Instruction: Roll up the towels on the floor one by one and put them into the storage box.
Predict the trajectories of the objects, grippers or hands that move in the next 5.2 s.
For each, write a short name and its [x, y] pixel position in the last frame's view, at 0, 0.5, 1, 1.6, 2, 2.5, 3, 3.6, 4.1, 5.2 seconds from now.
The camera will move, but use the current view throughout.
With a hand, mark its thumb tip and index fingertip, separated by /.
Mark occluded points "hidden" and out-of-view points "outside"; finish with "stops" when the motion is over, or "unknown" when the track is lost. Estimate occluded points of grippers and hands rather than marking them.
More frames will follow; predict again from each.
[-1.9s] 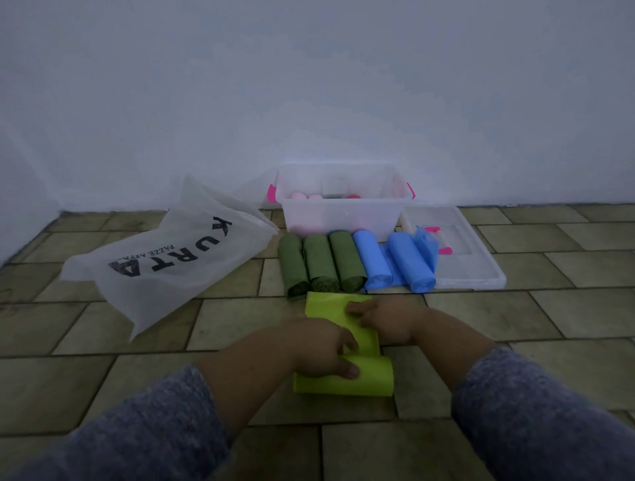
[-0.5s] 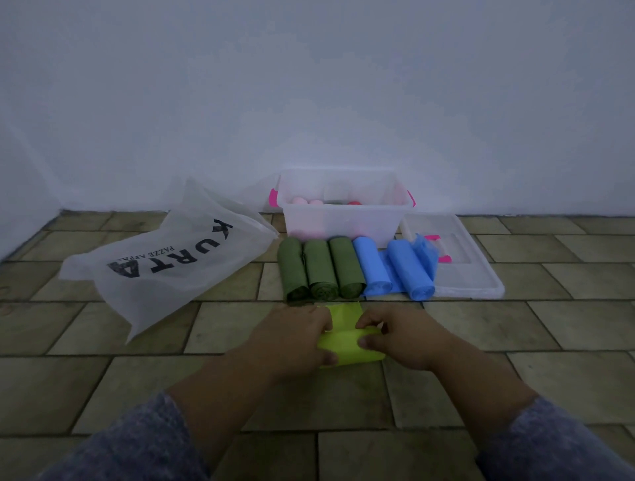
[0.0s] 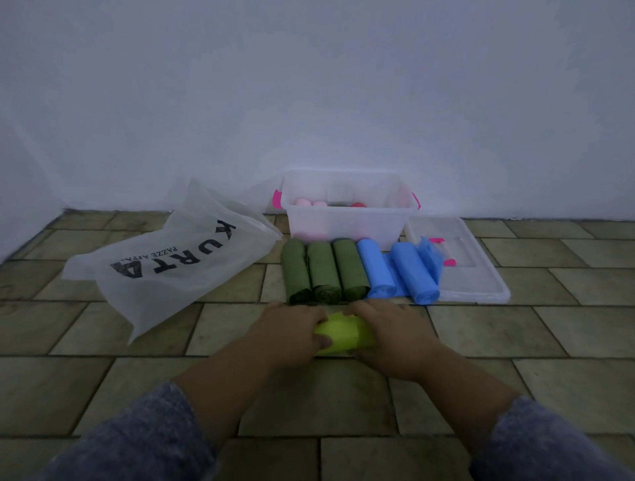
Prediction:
lime green towel: [343, 332] [341, 348] [356, 301] [371, 205] [367, 206] [371, 208] stops
dark green towel: [296, 271] [296, 271] [296, 271] [296, 271] [296, 271] [296, 271] [291, 262] [313, 342] [317, 348] [341, 351]
left hand: [331, 334]/[327, 311] [337, 311]/[296, 292] [346, 253]/[329, 241] [319, 199]/[290, 180] [319, 197]/[291, 181] [320, 197]/[290, 177] [265, 312]/[240, 279] [281, 290]/[271, 257] [327, 291]/[332, 308] [327, 358]/[324, 338]
right hand: [351, 347]/[344, 314] [333, 349]/[346, 340] [358, 291]/[351, 294] [373, 198]/[379, 196] [372, 209]/[377, 210] [369, 195]/[370, 196] [286, 282]/[286, 257] [336, 347]/[332, 336] [336, 358]/[315, 322] [348, 331]/[344, 323]

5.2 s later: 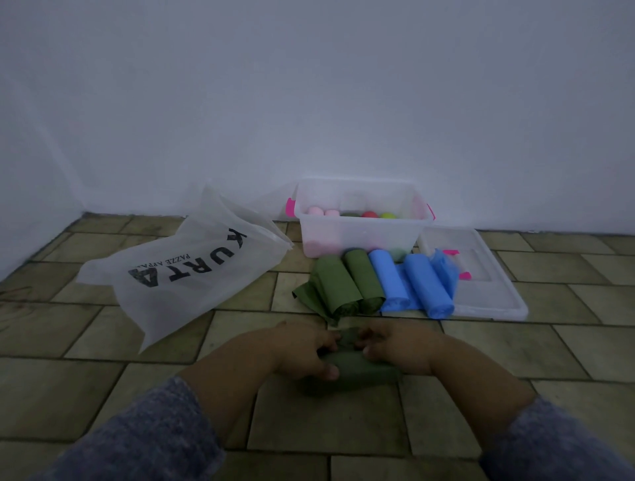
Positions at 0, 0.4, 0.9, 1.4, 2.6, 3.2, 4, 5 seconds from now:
dark green towel: [352, 365] [354, 365] [347, 351] [343, 343] [346, 194] [313, 205] [325, 208] [325, 208]
blue towel: [390, 280] [390, 280] [390, 280] [390, 280] [390, 280] [390, 280] [384, 275] [384, 387]
left hand: [338, 372]/[335, 350] [348, 383]/[355, 345] [344, 349]/[343, 322] [330, 323]/[313, 303] [326, 208]/[289, 193] [327, 210]/[290, 188] [311, 355]/[286, 305] [378, 370]/[384, 347]
right hand: [360, 345]/[356, 336] [358, 340]/[353, 330] [356, 340]/[352, 330] [351, 353]/[345, 327] [344, 191]/[347, 194] [317, 213]/[322, 204] [386, 279]/[391, 260] [381, 335]/[369, 335]

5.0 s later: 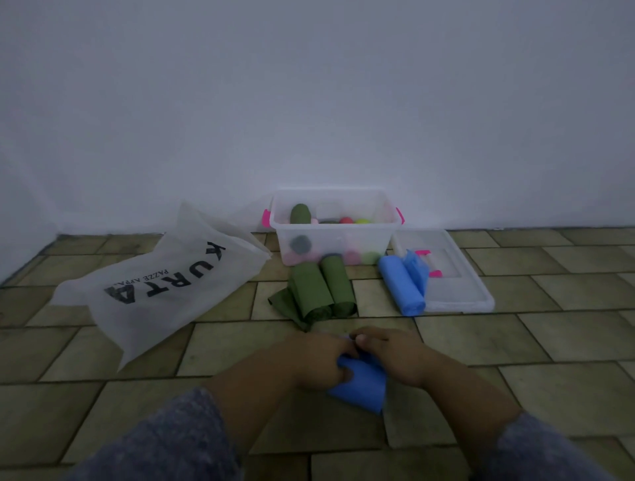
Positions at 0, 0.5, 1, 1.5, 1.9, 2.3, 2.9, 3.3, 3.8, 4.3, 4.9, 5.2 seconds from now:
dark green towel: [338, 285] [338, 285] [338, 285] [338, 285] [338, 285] [338, 285] [338, 285] [338, 285] [338, 285] [338, 285] [337, 283] [354, 301]
blue towel: [359, 383] [362, 378] [366, 378] [363, 369] [355, 364] [344, 353] [343, 362] [371, 278] [322, 214] [310, 219] [317, 216] [317, 216]
left hand: [354, 367]/[360, 346] [356, 386]/[366, 354] [362, 371]/[357, 361] [356, 353]/[344, 358] [351, 377]/[337, 352] [336, 330]/[321, 326] [333, 320]/[326, 313] [324, 241]/[302, 223] [304, 221]/[266, 205] [304, 221]/[268, 204] [291, 330]/[266, 299] [295, 359]/[265, 309]
right hand: [355, 334]/[345, 336] [355, 325]/[352, 331] [352, 327]/[348, 326] [376, 382]/[370, 365] [372, 360]/[365, 353] [352, 360]/[348, 332] [341, 362]/[351, 362] [378, 273]/[367, 276] [320, 216]/[329, 216] [312, 227]/[324, 221] [330, 274]/[340, 267] [352, 302]/[363, 284]

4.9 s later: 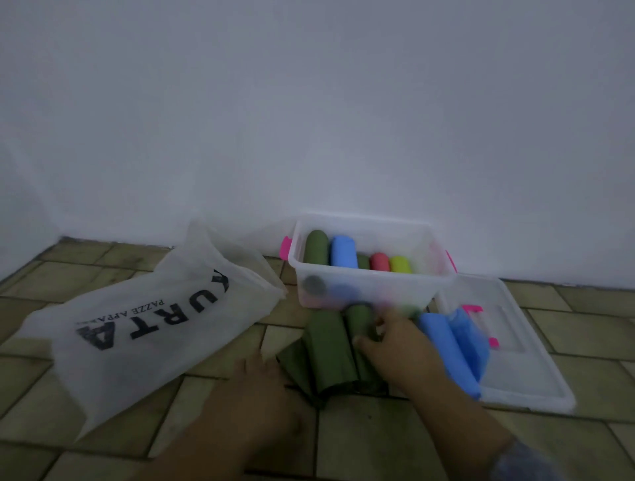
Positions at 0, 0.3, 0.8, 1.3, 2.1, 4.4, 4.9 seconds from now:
dark green towel: [327, 352] [327, 352] [327, 352] [327, 352] [327, 352] [322, 349] [377, 391]
dark green towel: [364, 345] [384, 373] [357, 462] outside [363, 477] [362, 257] [362, 257]
left hand: [300, 406]/[274, 352] [302, 448]/[271, 366] [305, 423]/[293, 396] [338, 406]/[332, 386] [361, 440]/[322, 396] [295, 417]/[269, 359] [333, 410]/[307, 368]
right hand: [356, 334]/[370, 324] [383, 378]/[397, 350] outside/[377, 458] outside/[362, 469] outside/[358, 467] [312, 361]/[334, 341] [381, 394]/[400, 394]

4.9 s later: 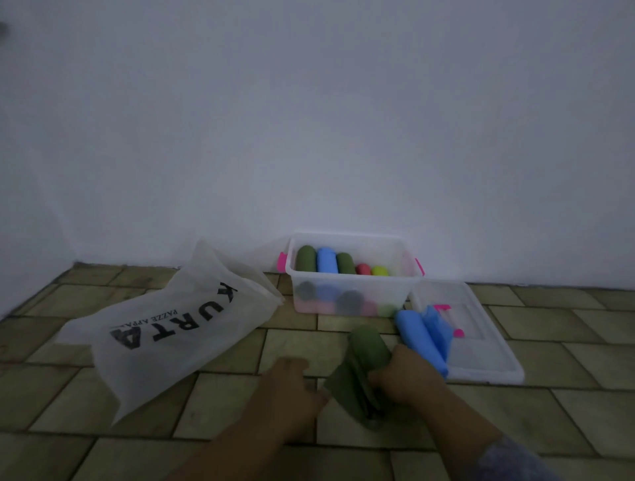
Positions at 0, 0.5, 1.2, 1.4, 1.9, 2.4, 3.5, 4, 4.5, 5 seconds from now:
dark green towel: [363, 372] [329, 397] [357, 420] [358, 427] [339, 412] [344, 415] [346, 389] [356, 350] [363, 259] [361, 263]
left hand: [328, 387]/[304, 358] [334, 343]/[335, 325] [352, 426]/[363, 395] [353, 425]/[365, 402] [350, 384]/[352, 373] [346, 380]/[349, 382] [345, 359]/[331, 358] [353, 302]/[344, 301] [327, 269]/[289, 249] [329, 267]/[290, 248]
right hand: [367, 374]/[382, 373] [335, 424]/[332, 380] [357, 352]/[345, 373] [357, 350]/[345, 375] [351, 433]/[347, 397] [358, 434]/[345, 394] [341, 389]/[360, 384] [361, 353]/[363, 344] [366, 255]/[379, 249] [361, 263]/[374, 258]

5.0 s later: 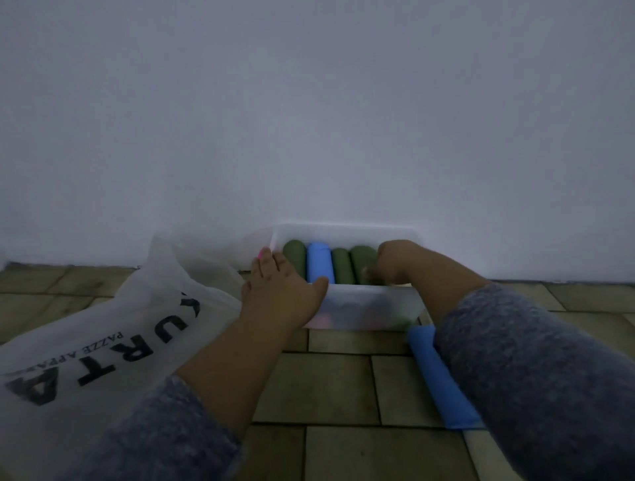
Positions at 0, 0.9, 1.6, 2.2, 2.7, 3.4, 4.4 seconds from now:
blue towel: [442, 380] [335, 449] [326, 461] [332, 434] [329, 445] [400, 251] [400, 260]
left hand: [322, 274]/[272, 246] [314, 448]/[321, 386] [333, 401]/[332, 403] [328, 429]/[324, 397] [327, 395]/[314, 369] [344, 267]/[316, 243] [341, 274]/[325, 249]
right hand: [364, 264]/[381, 256] outside/[326, 435] outside/[336, 453] [338, 464]/[332, 415] [327, 470]/[342, 448] [405, 244]/[422, 230] [358, 278]/[349, 266]

